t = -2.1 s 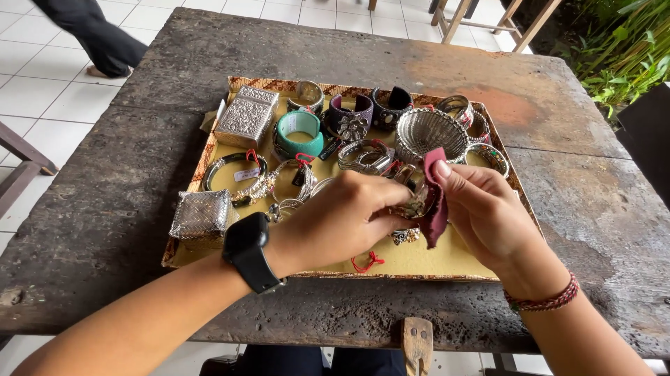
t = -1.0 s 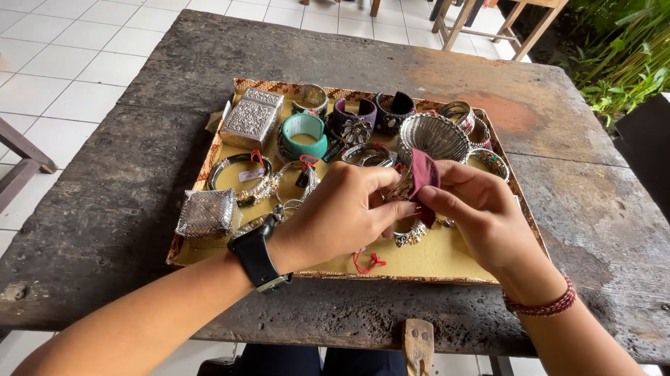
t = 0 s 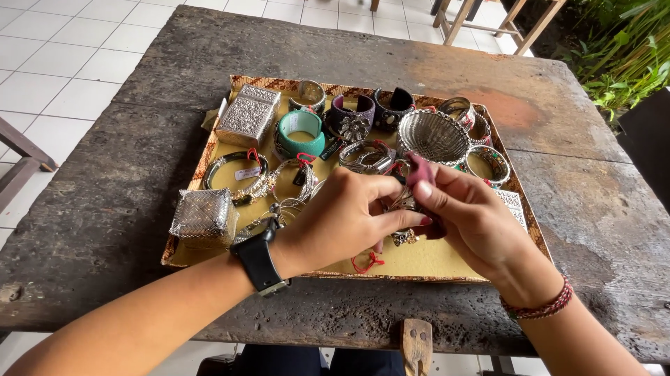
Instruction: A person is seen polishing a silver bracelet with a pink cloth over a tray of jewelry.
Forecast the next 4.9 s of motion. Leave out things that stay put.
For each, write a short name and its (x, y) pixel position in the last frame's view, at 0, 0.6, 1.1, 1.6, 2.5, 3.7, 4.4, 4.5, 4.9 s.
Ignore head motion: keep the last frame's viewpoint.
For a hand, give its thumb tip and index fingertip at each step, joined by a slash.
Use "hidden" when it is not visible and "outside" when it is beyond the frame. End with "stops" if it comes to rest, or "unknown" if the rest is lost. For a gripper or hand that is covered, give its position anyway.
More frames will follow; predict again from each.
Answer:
silver cuff bracelet: (406, 198) (403, 200) (418, 201) (423, 211) (441, 203) (393, 173) (409, 193) (401, 187) (391, 176)
pink polishing cloth: (422, 183) (417, 195) (435, 197) (436, 197) (461, 214) (463, 163) (440, 182) (432, 168) (425, 179)
left hand: (422, 224)/(398, 221) (426, 221)/(400, 229) (423, 235)/(407, 228) (412, 224)/(401, 226) (400, 225)/(408, 230) (401, 186)/(404, 188) (414, 195)/(415, 199) (404, 184)/(405, 186) (394, 174)/(405, 173)
right hand: (418, 191)/(407, 187) (418, 197)/(404, 182) (434, 174)/(425, 198) (431, 185)/(422, 195) (455, 155)/(442, 165) (452, 165)/(451, 140) (432, 169)/(418, 168) (428, 176)/(421, 161) (433, 182)/(432, 158)

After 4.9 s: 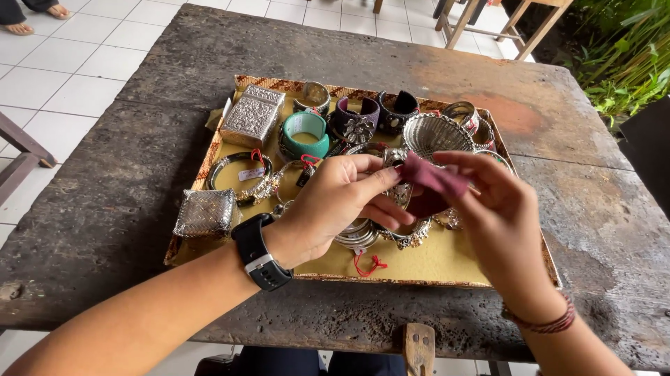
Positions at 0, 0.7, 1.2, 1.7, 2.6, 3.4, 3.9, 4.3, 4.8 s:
silver cuff bracelet: (397, 180) (395, 180) (404, 175) (420, 173) (408, 211) (418, 174) (407, 173) (391, 201) (405, 194)
pink polishing cloth: (430, 184) (409, 180) (419, 180) (436, 179) (432, 210) (430, 203) (444, 175) (412, 186) (427, 192)
left hand: (400, 178)/(410, 177) (399, 178)/(414, 185) (408, 180)/(419, 188) (415, 199)/(406, 204) (415, 221)/(422, 222) (411, 205)/(398, 209) (399, 199)/(391, 200) (401, 208)/(388, 206) (396, 214)/(396, 211)
right hand: (439, 187)/(437, 163) (408, 209)/(417, 155) (414, 207)/(418, 140) (433, 189)/(435, 189) (423, 188)/(426, 219) (445, 171)/(425, 172) (486, 146)/(447, 161) (422, 198)/(414, 184) (431, 189)/(409, 191)

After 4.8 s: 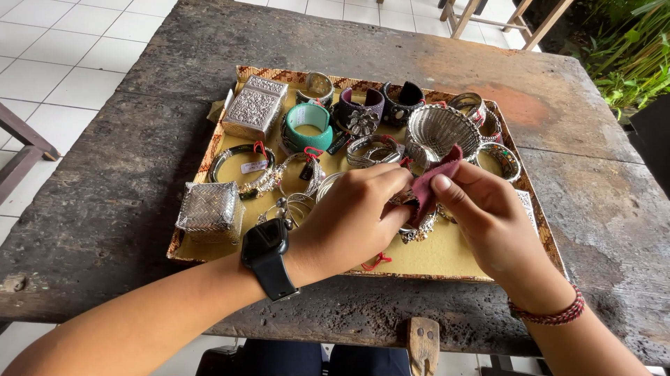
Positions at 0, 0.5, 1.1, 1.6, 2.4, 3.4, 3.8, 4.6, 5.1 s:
silver cuff bracelet: (408, 188) (399, 193) (402, 197) (402, 196) (403, 196) (422, 214) (407, 199) (420, 217) (415, 216)
pink polishing cloth: (431, 186) (427, 187) (428, 187) (428, 187) (430, 186) (442, 191) (429, 191) (438, 194) (442, 196)
left hand: (399, 208)/(399, 205) (399, 205)/(398, 205) (402, 208)/(398, 209) (410, 219)/(416, 209) (402, 208)/(404, 208) (410, 229)/(397, 226) (416, 223)/(399, 224) (402, 226)/(403, 227) (393, 214)/(396, 222)
right hand: (436, 183)/(413, 185) (431, 186)/(404, 183) (430, 189)/(415, 178) (435, 193)/(424, 194) (430, 194)/(414, 190) (440, 182)/(433, 177) (425, 204)/(411, 179) (437, 179)/(412, 172) (433, 196)/(438, 187)

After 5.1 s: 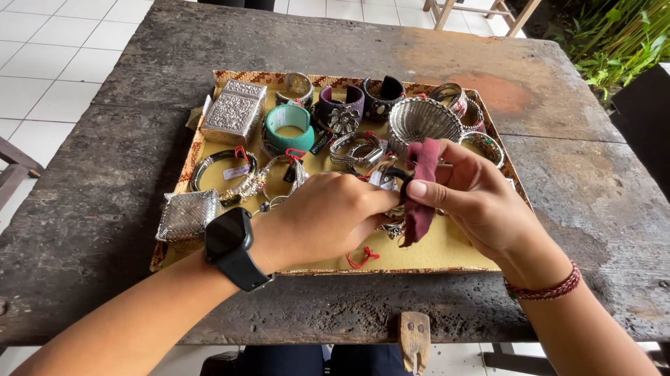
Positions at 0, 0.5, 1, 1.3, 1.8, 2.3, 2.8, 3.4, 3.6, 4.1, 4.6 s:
silver cuff bracelet: (397, 211) (425, 179) (391, 188) (389, 200) (378, 204) (398, 181) (394, 182) (400, 183) (408, 188) (406, 189) (403, 193)
pink polishing cloth: (421, 190) (468, 169) (436, 177) (450, 143) (391, 163) (422, 177) (408, 207) (406, 212) (416, 207) (419, 210) (413, 211)
left hand: (376, 210)/(379, 218) (406, 216)/(370, 218) (404, 190)/(375, 214) (397, 189)/(405, 193) (384, 165)/(373, 190) (373, 173)/(394, 146) (369, 171)/(385, 159) (375, 170)/(360, 194) (383, 180)/(366, 205) (385, 179)/(365, 202) (378, 180)/(401, 159)
right hand: (412, 190)/(416, 181) (466, 136)/(456, 125) (441, 159)/(434, 158) (448, 151)/(453, 127) (398, 184)/(401, 175) (406, 180)/(418, 176) (400, 199)/(401, 176) (405, 195)/(397, 181) (401, 189)/(405, 195) (403, 190)/(413, 190) (402, 205)/(410, 186)

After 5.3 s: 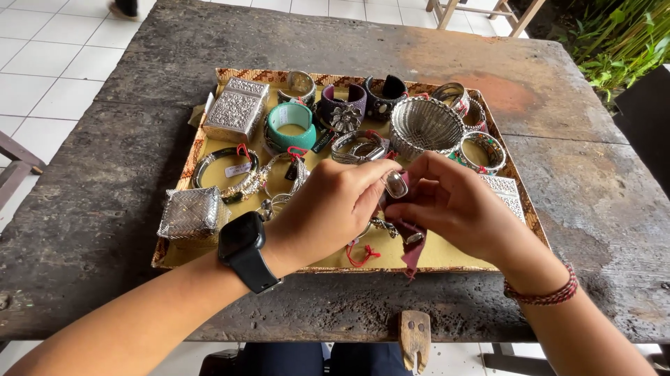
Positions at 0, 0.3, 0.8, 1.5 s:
pink polishing cloth: (411, 228) (413, 218) (420, 216) (419, 225)
left hand: (382, 181)/(403, 168) (383, 186)/(403, 169) (392, 194)/(404, 164) (374, 174)/(395, 156)
right hand: (394, 213)/(411, 195) (408, 190)/(425, 197) (405, 184)/(422, 199) (407, 183)/(426, 208)

